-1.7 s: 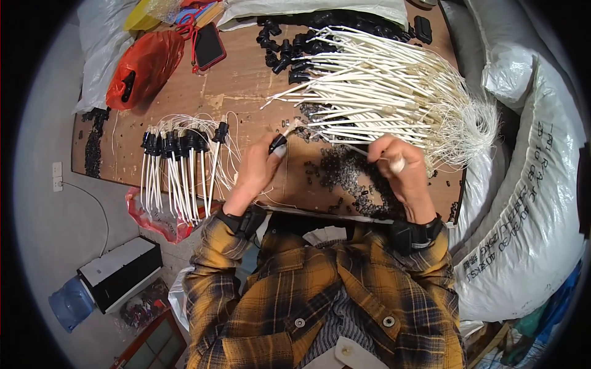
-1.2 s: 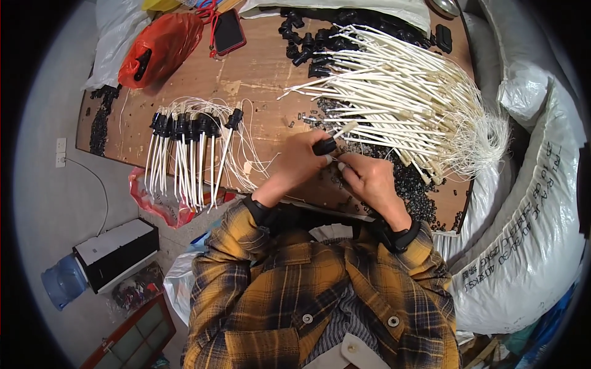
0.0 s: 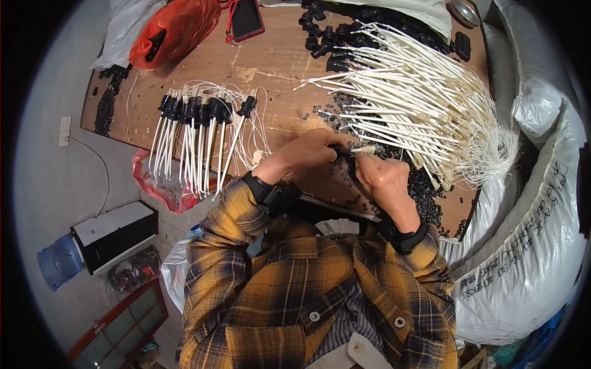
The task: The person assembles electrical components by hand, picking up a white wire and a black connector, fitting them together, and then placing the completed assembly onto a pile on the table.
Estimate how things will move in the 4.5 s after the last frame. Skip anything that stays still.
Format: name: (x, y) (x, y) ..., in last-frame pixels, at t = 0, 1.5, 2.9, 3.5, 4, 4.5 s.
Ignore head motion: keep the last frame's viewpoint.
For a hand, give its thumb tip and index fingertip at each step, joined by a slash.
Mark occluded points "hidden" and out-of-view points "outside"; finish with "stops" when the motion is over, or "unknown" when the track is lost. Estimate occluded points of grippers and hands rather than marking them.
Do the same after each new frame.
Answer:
black connector: (341, 150) hidden (353, 153) (347, 152) hidden hidden
white sleeved wire: (358, 149) (294, 164) (289, 145) (288, 162) (291, 149) hidden
left hand: (330, 157)/(350, 151) (352, 147)/(369, 125) (344, 159)/(357, 149) (345, 159)/(349, 148) (346, 168)/(352, 161) (240, 115)/(235, 101)
right hand: (361, 164)/(360, 157) (362, 151)/(355, 153) (370, 159)/(365, 145) (367, 167)/(361, 151) (359, 172)/(358, 167) (342, 165)/(340, 153)

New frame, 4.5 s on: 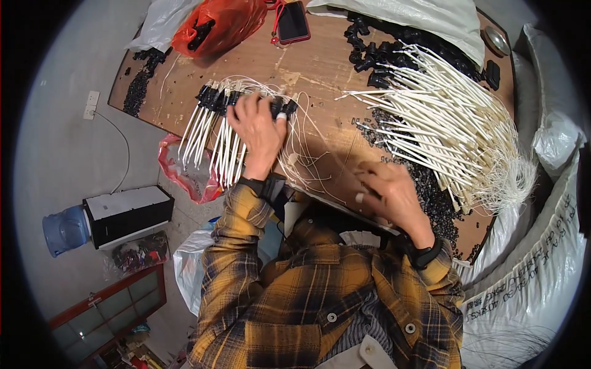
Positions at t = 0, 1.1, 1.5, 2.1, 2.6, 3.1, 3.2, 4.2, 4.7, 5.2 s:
black connector: hidden (343, 107) (354, 123) (370, 148) (373, 160) (378, 164) (377, 165) (377, 170) (382, 173) (385, 175)
white sleeved wire: hidden (394, 144) (395, 170) (385, 140) (389, 159) (315, 164) (320, 160) (320, 155) (338, 168) (353, 180)
left hand: (282, 115)/(280, 101) (341, 117)/(353, 105) (376, 157)/(390, 155) (371, 160)/(378, 148) (363, 168)/(386, 158) (374, 170)/(391, 156) (372, 170)/(388, 156) (371, 176)/(384, 160) (370, 168)/(378, 164) (344, 118)/(349, 109)
right hand: (374, 178)/(374, 166) (434, 173)/(435, 162) (405, 175)/(407, 167) (383, 172)/(387, 162) (390, 169)/(391, 163) (389, 174)/(388, 161) (390, 173)/(389, 161) (389, 176)/(389, 170) (384, 180)/(383, 176) (397, 171)/(396, 173)

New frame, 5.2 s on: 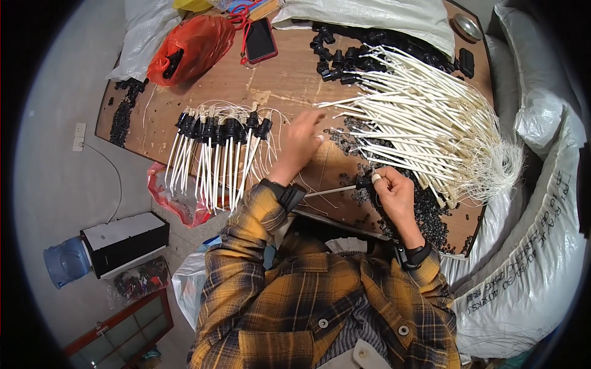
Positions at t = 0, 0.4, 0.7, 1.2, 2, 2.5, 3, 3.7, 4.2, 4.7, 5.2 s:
white sleeved wire: (332, 191) (298, 184) (306, 182) (302, 185) (306, 171) hidden hidden hidden hidden hidden hidden
black connector: hidden hidden hidden hidden hidden hidden hidden (336, 137) (333, 147) (338, 153) (343, 160)
white sleeved wire: hidden hidden hidden hidden hidden hidden hidden (370, 152) (360, 160) (308, 173) (361, 149)
left hand: (318, 130)/(321, 121) (347, 161)/(352, 151) (365, 165)/(367, 153) (355, 164)/(361, 155) (358, 184)/(367, 178) (248, 134)/(243, 124) (327, 88)/(336, 78) (331, 145)/(342, 135) (338, 152)/(344, 149) (365, 180)/(369, 171) (344, 168)/(353, 157)
right hand: (375, 177)/(375, 179) (372, 169)/(369, 171) (370, 169)/(365, 168) (369, 175)/(370, 172) (367, 190)/(368, 184) (355, 175)/(358, 166) (415, 165)/(414, 159) (394, 169)/(391, 156) (383, 178)/(379, 168) (389, 170)/(395, 162) (364, 185)/(367, 173)

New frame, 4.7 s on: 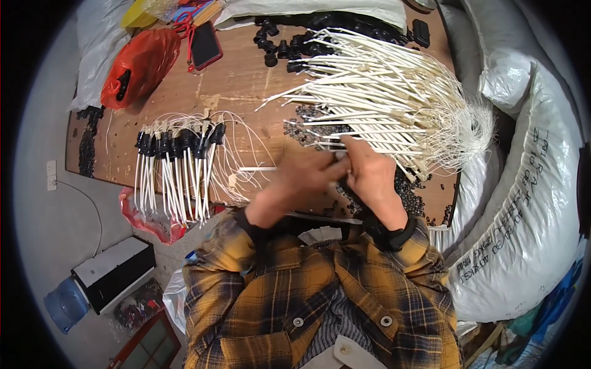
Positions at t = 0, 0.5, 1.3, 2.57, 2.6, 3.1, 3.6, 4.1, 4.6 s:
black connector: (295, 143) (302, 149) (312, 160) (327, 172) (327, 172) (328, 164) (320, 152) (315, 160) (297, 154)
white sleeved wire: (266, 169) (318, 135) (242, 184) (297, 186) (297, 185) (266, 174) (257, 152) (251, 173) (235, 180)
left hand: (326, 165)/(329, 156) (304, 157)/(311, 144) (301, 170)/(321, 149) (286, 133)/(291, 125) (288, 136)/(292, 127) (322, 164)/(330, 153) (310, 154)/(314, 144) (312, 168)/(322, 149) (286, 159)/(289, 148)
right hand: (350, 151)/(356, 142) (327, 171)/(328, 159) (328, 165)/(325, 157) (337, 160)/(338, 164) (338, 160)/(339, 164) (336, 159)/(334, 155) (331, 163)/(333, 157) (333, 166)/(331, 155) (319, 160)/(322, 151)

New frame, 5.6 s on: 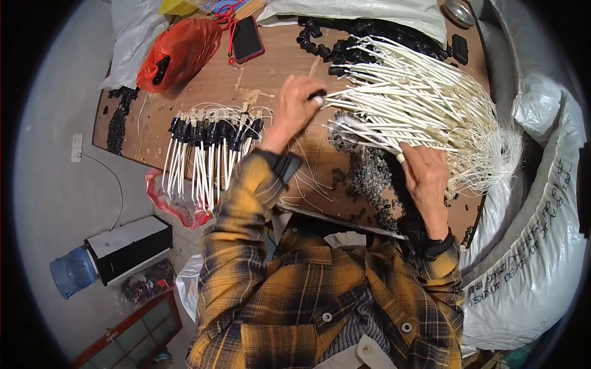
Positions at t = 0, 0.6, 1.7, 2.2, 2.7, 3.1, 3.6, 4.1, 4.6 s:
black connector: (318, 95) (322, 134) (327, 145) (339, 155) (345, 161) (336, 156) (352, 168) (358, 175) (363, 183)
white sleeved wire: (371, 140) (355, 144) (343, 130) (353, 152) (285, 175) (280, 170) (285, 166) (285, 179) (324, 192)
left hand: (313, 95)/(321, 85) (330, 142)/(337, 133) (338, 159)/(341, 151) (331, 158)/(340, 150) (336, 167)/(349, 155) (333, 164)/(341, 149) (339, 168)/(347, 159) (342, 174)/(350, 167) (302, 150)/(307, 139)
right hand: (405, 158)/(403, 148) (386, 170)/(381, 157) (365, 173)/(370, 160) (369, 170)/(368, 163) (360, 175)/(361, 170) (367, 170)/(368, 165) (363, 171)/(364, 165) (357, 179)/(358, 171) (374, 177)/(373, 177)

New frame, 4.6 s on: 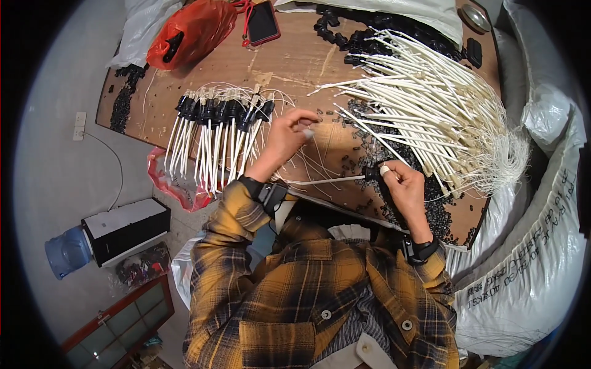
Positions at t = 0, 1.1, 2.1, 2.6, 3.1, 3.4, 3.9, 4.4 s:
black connector: (372, 173) (370, 160) (369, 159) (351, 163) (333, 167) (328, 212) (328, 209) (232, 119)
white sleeved wire: (332, 180) (309, 158) (300, 153) (296, 151) (268, 177) (282, 185) (303, 197) hidden
left hand: (313, 136)/(319, 125) (367, 158)/(376, 150) (356, 166)/(373, 149) (356, 175)/(362, 169) (326, 179)/(337, 158) (330, 216)/(341, 208) (328, 213)/(334, 216) (246, 132)/(232, 115)
right hand: (384, 169)/(383, 168) (379, 154)/(381, 153) (387, 167)/(385, 157) (367, 179)/(368, 179) (354, 177)/(357, 165) (334, 210)/(332, 200) (332, 209)/(334, 205) (376, 172)/(378, 160)

